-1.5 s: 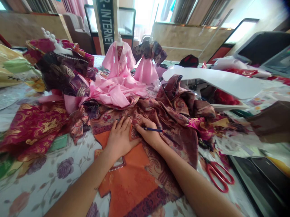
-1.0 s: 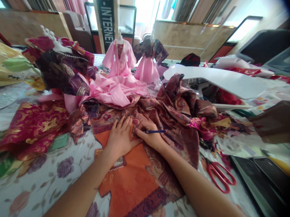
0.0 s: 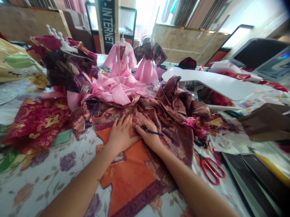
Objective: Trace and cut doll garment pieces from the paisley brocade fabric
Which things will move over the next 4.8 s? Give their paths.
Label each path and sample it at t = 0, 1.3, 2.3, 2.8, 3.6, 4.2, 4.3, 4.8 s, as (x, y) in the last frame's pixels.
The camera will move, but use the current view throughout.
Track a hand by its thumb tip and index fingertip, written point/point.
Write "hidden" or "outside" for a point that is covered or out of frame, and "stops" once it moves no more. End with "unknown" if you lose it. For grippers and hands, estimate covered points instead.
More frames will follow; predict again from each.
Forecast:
blue pen: (152, 132) (153, 132) (154, 131) (154, 130) (150, 123) stops

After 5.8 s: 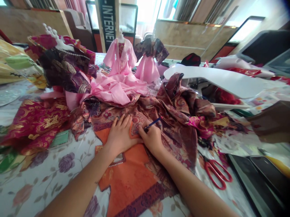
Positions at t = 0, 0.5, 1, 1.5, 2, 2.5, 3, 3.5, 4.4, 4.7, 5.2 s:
blue pen: (152, 124) (151, 124) (149, 126) (148, 127) (149, 125) (150, 124) (148, 123) (163, 175) (140, 201) stops
left hand: (138, 135)/(131, 117) (138, 135)/(131, 117) (136, 135)/(131, 117) (136, 135)/(131, 117) (137, 135)/(131, 117) (136, 135)/(131, 117) (137, 135)/(131, 117) (138, 133)/(132, 118) (137, 131)/(132, 116) (135, 128)/(131, 117) (121, 118)/(122, 112)
right hand: (139, 126)/(141, 132) (138, 127)/(141, 133) (136, 128)/(139, 133) (135, 129)/(138, 134) (137, 127)/(140, 132) (137, 127)/(139, 132) (138, 126)/(140, 131) (144, 155)/(138, 155) (126, 211)/(126, 162) unknown

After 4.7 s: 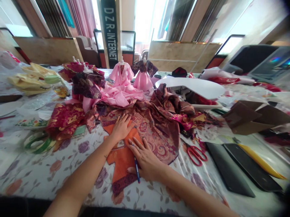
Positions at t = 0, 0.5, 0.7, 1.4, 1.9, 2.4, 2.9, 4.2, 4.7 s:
blue pen: (137, 169) (137, 169) (137, 169) (137, 168) (137, 168) (137, 164) (158, 147) (150, 159) (150, 161)
left hand: (134, 123)/(131, 116) (123, 115)/(124, 111) (117, 131)/(118, 123) (111, 158)/(111, 140) (110, 157)/(110, 139) (106, 149)/(107, 135) (121, 136)/(120, 127) (133, 142)/(139, 135) (136, 141)/(138, 134)

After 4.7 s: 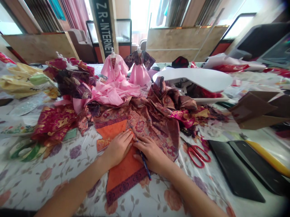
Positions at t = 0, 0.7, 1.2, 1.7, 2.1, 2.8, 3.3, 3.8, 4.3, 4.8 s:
blue pen: (145, 165) (167, 147) (157, 135) (147, 128) (146, 129) (149, 130) (149, 130) (150, 134) stops
right hand: (135, 155)/(131, 146) (151, 132)/(144, 134) (141, 130)/(141, 134) (135, 125)/(137, 129) (134, 126)/(138, 130) (136, 128)/(139, 131) (136, 129)/(140, 133) (136, 130)/(139, 134) (137, 131)/(140, 135) (138, 132)/(141, 136)

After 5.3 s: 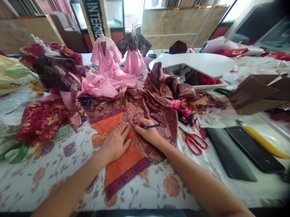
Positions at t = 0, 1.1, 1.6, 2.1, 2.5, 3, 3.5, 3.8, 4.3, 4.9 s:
blue pen: (150, 127) (154, 132) (156, 132) (156, 133) (157, 133) (159, 135) (160, 136) (163, 139) stops
right hand: (136, 125)/(140, 129) (137, 127)/(141, 131) (139, 129)/(142, 133) (140, 131)/(143, 135) (141, 132)/(144, 136) (142, 133)/(146, 137) (143, 135)/(146, 140) stops

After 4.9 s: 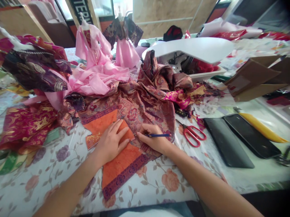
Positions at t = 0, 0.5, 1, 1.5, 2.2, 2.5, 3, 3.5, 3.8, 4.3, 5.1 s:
blue pen: (158, 135) (158, 135) (158, 134) (151, 130) (154, 128) (154, 130) (157, 133) (146, 121) (146, 124) (150, 126) (155, 143)
right hand: (138, 134)/(143, 138) (138, 134)/(143, 138) (139, 133)/(144, 138) (133, 127)/(136, 130) (136, 128)/(140, 132) (137, 130)/(141, 133) (139, 133)/(142, 137) (130, 121)/(134, 125) (131, 122)/(135, 126) (135, 127)/(137, 130) (134, 139)/(140, 143)

